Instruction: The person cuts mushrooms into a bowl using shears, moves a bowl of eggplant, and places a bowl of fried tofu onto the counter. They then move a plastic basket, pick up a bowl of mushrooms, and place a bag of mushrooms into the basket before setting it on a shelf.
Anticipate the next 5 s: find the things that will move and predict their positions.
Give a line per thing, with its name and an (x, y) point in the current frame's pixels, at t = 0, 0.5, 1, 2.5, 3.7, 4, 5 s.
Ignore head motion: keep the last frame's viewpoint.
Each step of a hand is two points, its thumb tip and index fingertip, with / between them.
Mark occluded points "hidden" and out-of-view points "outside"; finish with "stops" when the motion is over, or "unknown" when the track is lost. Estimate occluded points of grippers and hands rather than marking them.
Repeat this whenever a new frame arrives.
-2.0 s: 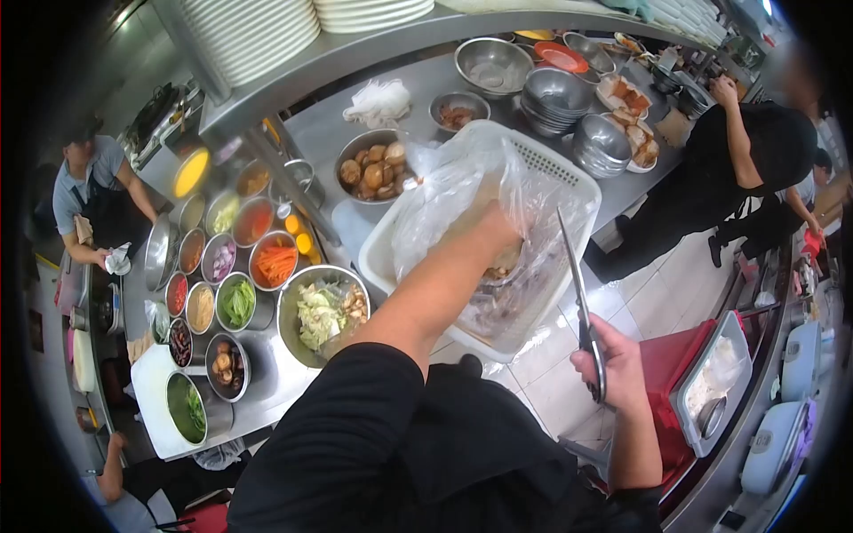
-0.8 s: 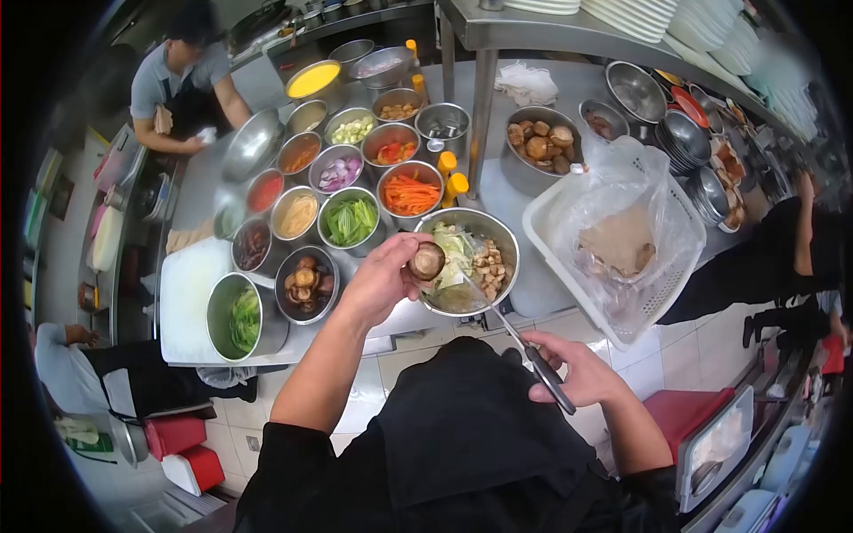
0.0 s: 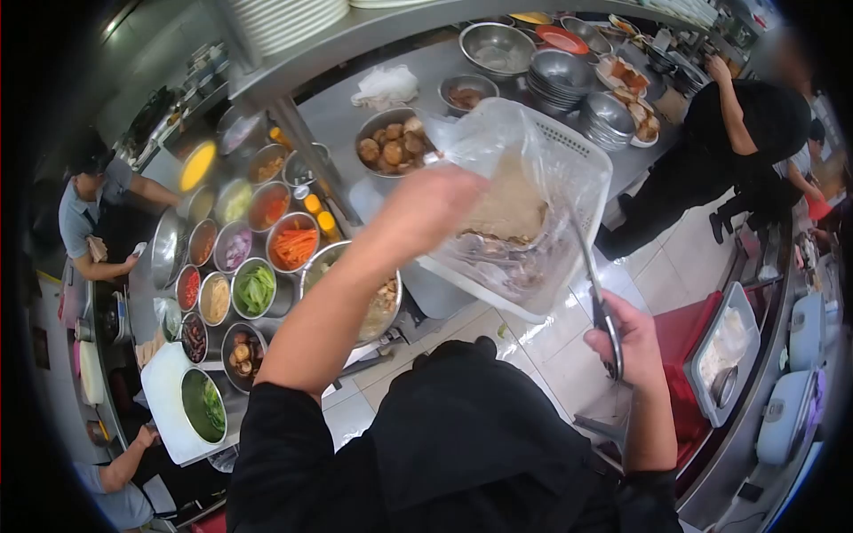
black-handled kitchen shears: (596, 293) (611, 286) (584, 274) (397, 354) (589, 295) (496, 309) (467, 336)
brown shiitake mushroom: hidden hidden (503, 225) (311, 305) hidden hidden hidden
brown shiitake mushroom: hidden hidden hidden hidden (500, 209) (392, 258) hidden
left hand: (473, 197)/(476, 180) (483, 257)/(482, 243) (499, 231)/(503, 216) (298, 314)/(300, 293) (496, 218)/(498, 201) (386, 270)/(378, 246) (334, 248)/(314, 221)
right hand: (582, 338)/(591, 292) (604, 329)/(610, 287) (583, 317)/(585, 272) (416, 402)/(404, 347) (576, 341)/(588, 293) (512, 364)/(510, 305) (475, 377)/(478, 333)

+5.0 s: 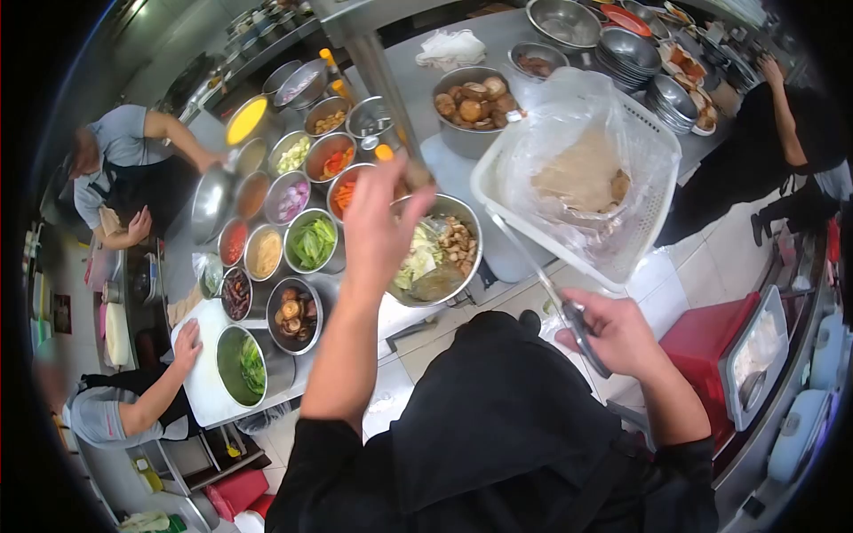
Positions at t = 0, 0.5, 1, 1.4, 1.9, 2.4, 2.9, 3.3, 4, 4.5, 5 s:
black-handled kitchen shears: (556, 297) (670, 274) (651, 258) (532, 273) (467, 305) (496, 307) (605, 291) (681, 273) (604, 261) (482, 307) (501, 314)
brown shiitake mushroom: hidden hidden (571, 181) (453, 217) (399, 266) (408, 238) hidden hidden hidden hidden hidden
brown shiitake mushroom: hidden hidden hidden hidden hidden hidden hidden (605, 212) (521, 202) (414, 276) (416, 255)
left hand: (424, 193)/(406, 162) (585, 220)/(589, 215) (571, 153)/(574, 167) (442, 183)/(449, 220) (389, 239)/(387, 266) (393, 213)/(403, 238) (473, 110)/(458, 105) (596, 228)/(599, 221) (534, 220)/(517, 181) (427, 295)/(413, 262) (425, 276)/(421, 229)
right hand: (562, 340)/(567, 295) (659, 314)/(672, 276) (645, 313)/(658, 257) (559, 319)/(559, 267) (496, 343)/(485, 300) (513, 363)/(505, 303) (609, 329)/(605, 288) (673, 309)/(680, 274) (619, 315)/(627, 260) (516, 344)/(502, 307) (520, 362)/(507, 310)

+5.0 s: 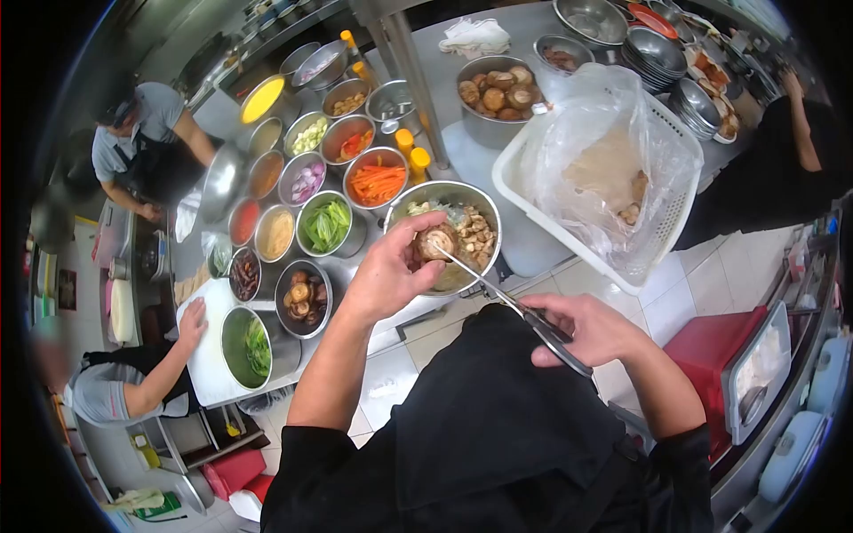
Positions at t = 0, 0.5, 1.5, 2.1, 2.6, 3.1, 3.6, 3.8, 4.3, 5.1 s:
black-handled kitchen shears: (518, 309) (671, 277) (707, 234) (705, 206) (687, 203) (709, 205) (557, 282) (517, 277) (489, 283) (681, 253)
clear plastic mushroom bag: (602, 169) (602, 169) (611, 170) (624, 152) (616, 169) stops
brown shiitake mushroom: hidden hidden hidden hidden hidden (609, 166) (449, 203) (431, 196) (421, 237) hidden
left hand: (442, 265)/(441, 217) (549, 108)/(550, 85) (632, 196)/(613, 180) (659, 121)/(662, 122) (592, 179)/(583, 176) (612, 180)/(615, 143) (430, 197)/(436, 172) (408, 198)/(423, 182) (411, 235)/(417, 226) (612, 177)/(615, 171)
right hand: (535, 360)/(524, 306) (664, 323)/(674, 280) (696, 263)/(702, 238) (691, 232)/(701, 205) (666, 241)/(683, 202) (689, 249)/(718, 200) (562, 329)/(565, 262) (533, 334)/(541, 274) (511, 328)/(512, 285) (660, 299)/(681, 250)

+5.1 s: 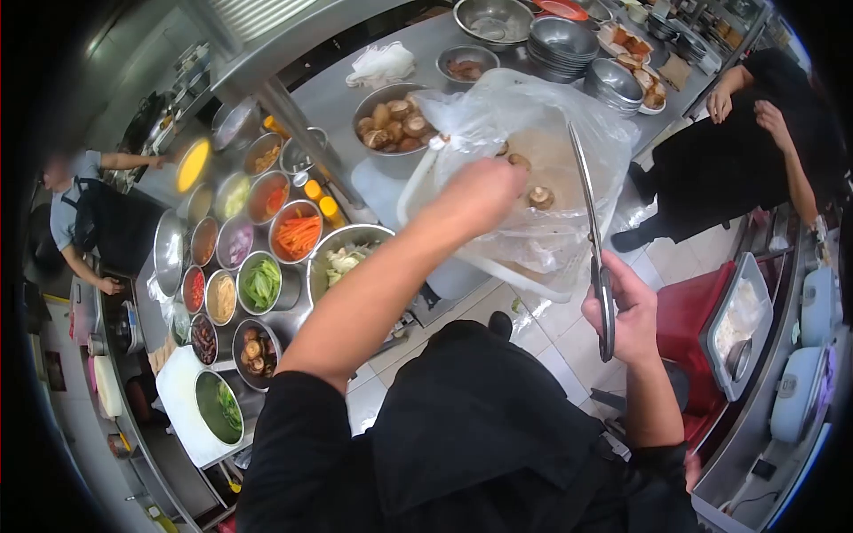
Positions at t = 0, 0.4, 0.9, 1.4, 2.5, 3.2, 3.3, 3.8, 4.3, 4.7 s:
black-handled kitchen shears: (596, 253) (611, 254) (468, 280) (408, 338) (606, 258) (414, 314) (404, 325) (448, 334) (490, 345) (489, 364)
brown shiitake mushroom: hidden (534, 177) (383, 232) (331, 325) hidden hidden hidden hidden hidden hidden
left hand: (511, 188)/(515, 180) (523, 171)/(517, 161) (363, 228)/(375, 217) (321, 315)/(328, 309) (537, 184)/(538, 170) (307, 255)/(349, 269) (305, 267)/(342, 286) (338, 286)/(325, 269) (415, 128)/(396, 108) (294, 330)/(283, 308)
right hand: (578, 306)/(596, 249) (598, 305)/(621, 245) (504, 328)/(497, 275) (456, 367)/(429, 335) (603, 316)/(624, 257) (449, 359)/(438, 311) (437, 362)/(421, 320) (464, 369)/(464, 330) (498, 385)/(505, 347) (516, 399)/(494, 360)

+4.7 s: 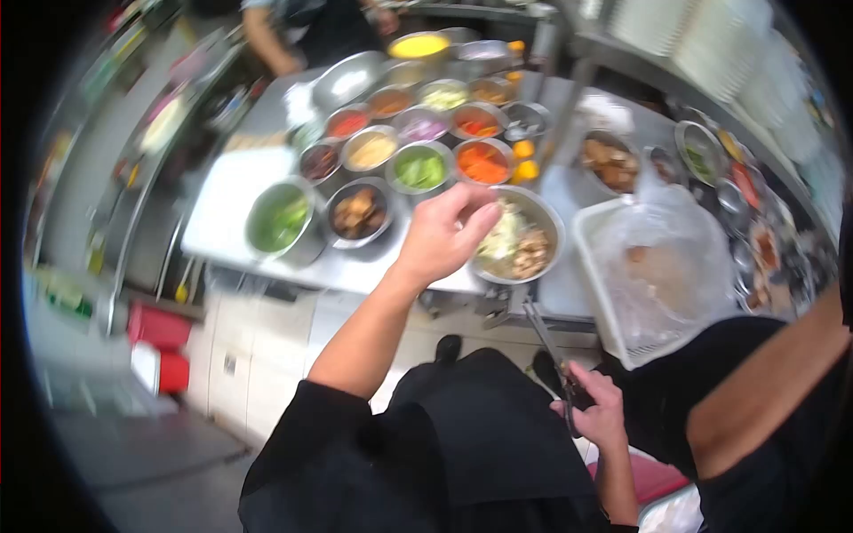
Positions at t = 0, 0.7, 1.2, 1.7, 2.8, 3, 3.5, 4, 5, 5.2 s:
black-handled kitchen shears: (561, 366) hidden hidden (448, 358) (553, 477) (545, 470) (534, 464) (533, 481) (581, 439) (590, 438)
steel pot of cut eggplant: hidden (278, 281) (260, 306) (241, 335) (586, 175) (659, 177) (671, 219) (688, 219) (743, 231) (743, 231)
left hand: (497, 213)/(489, 194) (285, 284)/(293, 291) (282, 271)/(283, 276) (228, 355)/(229, 355) (606, 142)/(599, 156) (634, 148)/(631, 161) (664, 184)/(656, 195) (690, 195)/(670, 195) (670, 267)/(666, 262) (760, 196)/(767, 184)
right hand: (553, 408)/(571, 364) (472, 382)/(463, 360) (445, 386)/(446, 365) (455, 376)/(457, 360) (545, 477)/(550, 480) (535, 470)/(541, 473) (521, 467)/(529, 468) (522, 479)/(529, 482) (567, 449)/(577, 443) (580, 444)/(587, 440)

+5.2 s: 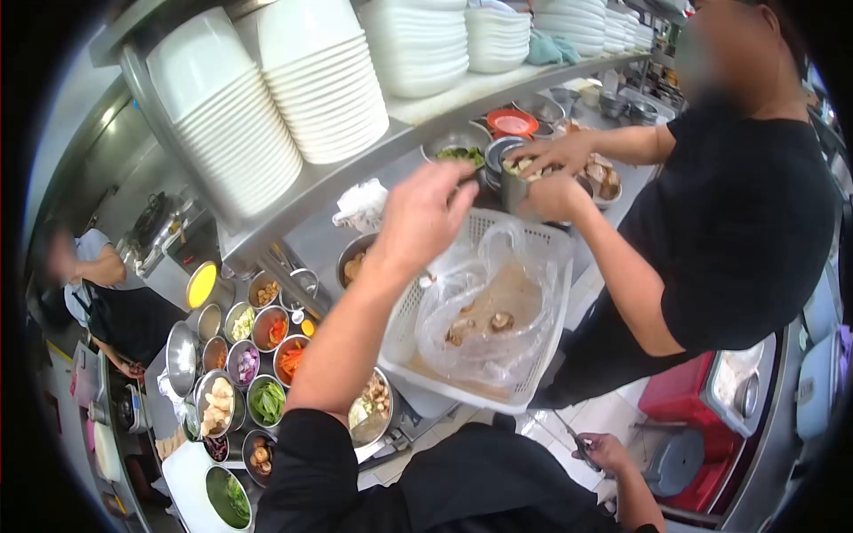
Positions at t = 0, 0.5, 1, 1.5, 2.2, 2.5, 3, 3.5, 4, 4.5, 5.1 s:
black-handled kitchen shears: (578, 442) (598, 411) (604, 410) (601, 411) (610, 412) (606, 406) (598, 454) (609, 475) (593, 488) (609, 436) (601, 455)
small white dish: hidden (425, 0) outside (443, 2) (594, 35) (468, 177) (403, 223) stops
steel strainer bowl: (457, 147) (457, 147) (457, 147) (457, 147) (457, 147) (457, 147) (457, 147) (461, 149) (437, 145) (384, 194) (378, 191)
green broccoli pieces: (460, 156) (460, 156) (460, 156) (460, 156) (460, 156) (460, 156) (460, 156) (461, 158) (438, 147) (379, 206) (400, 213)
left hand: (473, 189)/(470, 167) outside outside (513, 19)/(499, 13) (598, 25)/(563, 4) (469, 184)/(442, 174) (405, 225)/(405, 225) (440, 160)/(435, 174) (408, 143)/(410, 145) (357, 169)/(358, 163) (349, 174)/(346, 173)
right hand: (573, 456)/(579, 444) (595, 424)/(600, 414) (600, 422)/(605, 410) (599, 421)/(601, 412) (608, 424)/(613, 420) (606, 424)/(612, 417) (593, 468)/(601, 462) (602, 493)/(608, 487) (584, 504)/(595, 497) (605, 452)/(612, 444) (595, 468)/(605, 460)

